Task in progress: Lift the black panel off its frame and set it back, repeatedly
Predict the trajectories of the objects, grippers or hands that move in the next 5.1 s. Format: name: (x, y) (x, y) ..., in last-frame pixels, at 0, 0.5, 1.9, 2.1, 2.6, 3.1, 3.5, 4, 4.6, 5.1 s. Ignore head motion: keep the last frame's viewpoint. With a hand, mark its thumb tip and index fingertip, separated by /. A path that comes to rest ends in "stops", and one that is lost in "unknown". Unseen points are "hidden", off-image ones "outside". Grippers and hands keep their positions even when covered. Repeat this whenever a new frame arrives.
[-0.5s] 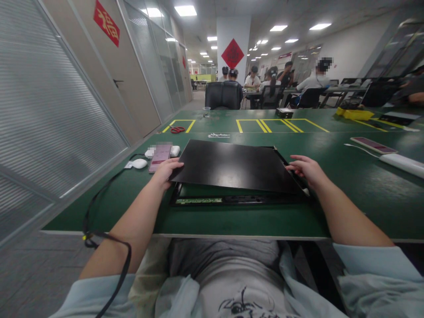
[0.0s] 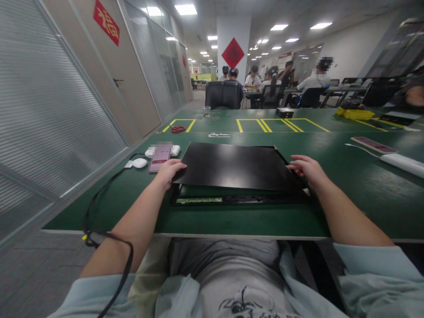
left hand: (188, 167)/(183, 163) (192, 168)/(185, 165) (191, 166)/(185, 167) (191, 166)/(185, 167) (193, 165)/(185, 168) (191, 167)/(185, 172) (192, 170)/(184, 175) (192, 171)/(184, 174) (186, 166)/(181, 165) (187, 171)/(185, 164)
right hand: (289, 164)/(289, 158) (291, 163)/(291, 158) (290, 164)/(289, 161) (292, 166)/(289, 163) (286, 172)/(285, 170) (285, 172)/(284, 171) (284, 171)/(284, 170) (285, 172)/(284, 170) (285, 171)/(284, 169) (294, 177)/(285, 168)

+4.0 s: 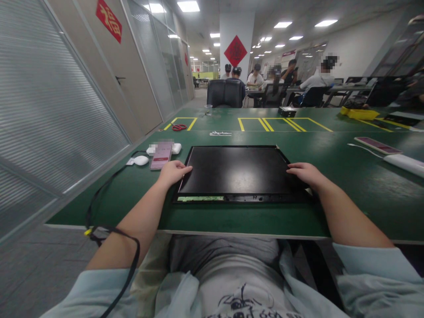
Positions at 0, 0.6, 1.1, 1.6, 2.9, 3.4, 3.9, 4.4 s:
left hand: (193, 169)/(185, 172) (187, 164)/(183, 163) (188, 169)/(186, 162) (187, 170)/(186, 164) (188, 164)/(187, 159) (189, 160)/(185, 156) (192, 160)/(191, 156) (191, 159)/(195, 153)
right hand: (286, 171)/(285, 169) (286, 171)/(286, 169) (295, 177)/(286, 167) (291, 175)/(285, 167) (288, 172)/(282, 167) stops

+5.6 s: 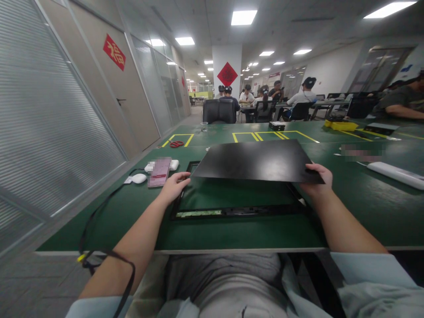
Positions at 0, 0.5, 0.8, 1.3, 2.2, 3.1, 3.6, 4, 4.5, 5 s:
flat black rectangular panel: (256, 161) (311, 156) (319, 158) (314, 159) (307, 160) (271, 160) (249, 167) (243, 172) stops
left hand: (192, 179)/(191, 175) (192, 185)/(193, 182) (191, 185)/(194, 183) (192, 186)/(194, 184) (193, 187)/(194, 185) (191, 185)/(194, 182) (185, 175)/(186, 172) (183, 171)/(185, 172) (188, 178)/(186, 172) (187, 180)/(181, 167)
right hand: (306, 166)/(307, 157) (315, 165)/(328, 162) (318, 167)/(333, 165) (306, 170)/(321, 167) (300, 172)/(305, 170) (285, 173)/(285, 166) (284, 176)/(283, 169) (286, 175)/(289, 171) (288, 176)/(283, 170) (291, 174)/(284, 167)

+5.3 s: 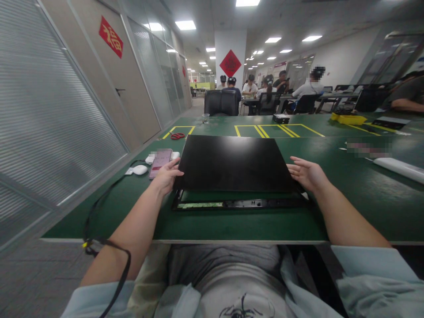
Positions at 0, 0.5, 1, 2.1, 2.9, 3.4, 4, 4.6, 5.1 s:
flat black rectangular panel: (235, 163) (231, 167) (231, 169) (235, 173) stops
left hand: (184, 175)/(184, 159) (182, 171)/(185, 160) (185, 169)/(182, 164) (194, 174)/(189, 170) (195, 174)/(190, 170) (195, 175)/(189, 171) (195, 175)/(189, 171) (188, 170)/(188, 165) (187, 168)/(187, 161)
right hand: (293, 165)/(291, 158) (291, 162)/(292, 158) (290, 162)/(290, 160) (290, 164)/(288, 164) (289, 171)/(286, 168) (287, 171)/(285, 168) (287, 176)/(284, 174) stops

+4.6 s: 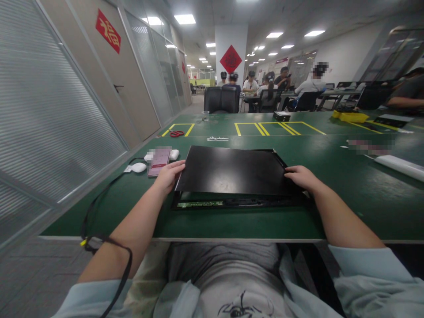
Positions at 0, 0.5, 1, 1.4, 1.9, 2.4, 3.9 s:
left hand: (187, 168)/(187, 163) (186, 166)/(186, 159) (187, 163)/(191, 158) (190, 168)/(191, 163) (190, 169)/(192, 163) (192, 170)/(194, 163) (195, 179)/(192, 174)

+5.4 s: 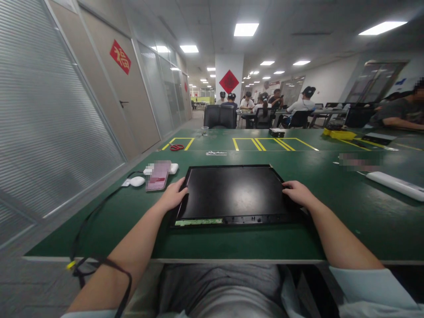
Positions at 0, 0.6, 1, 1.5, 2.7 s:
left hand: (187, 189)/(186, 179) (186, 192)/(185, 175) (188, 186)/(174, 167) (187, 183)/(180, 171) (192, 181)/(193, 176)

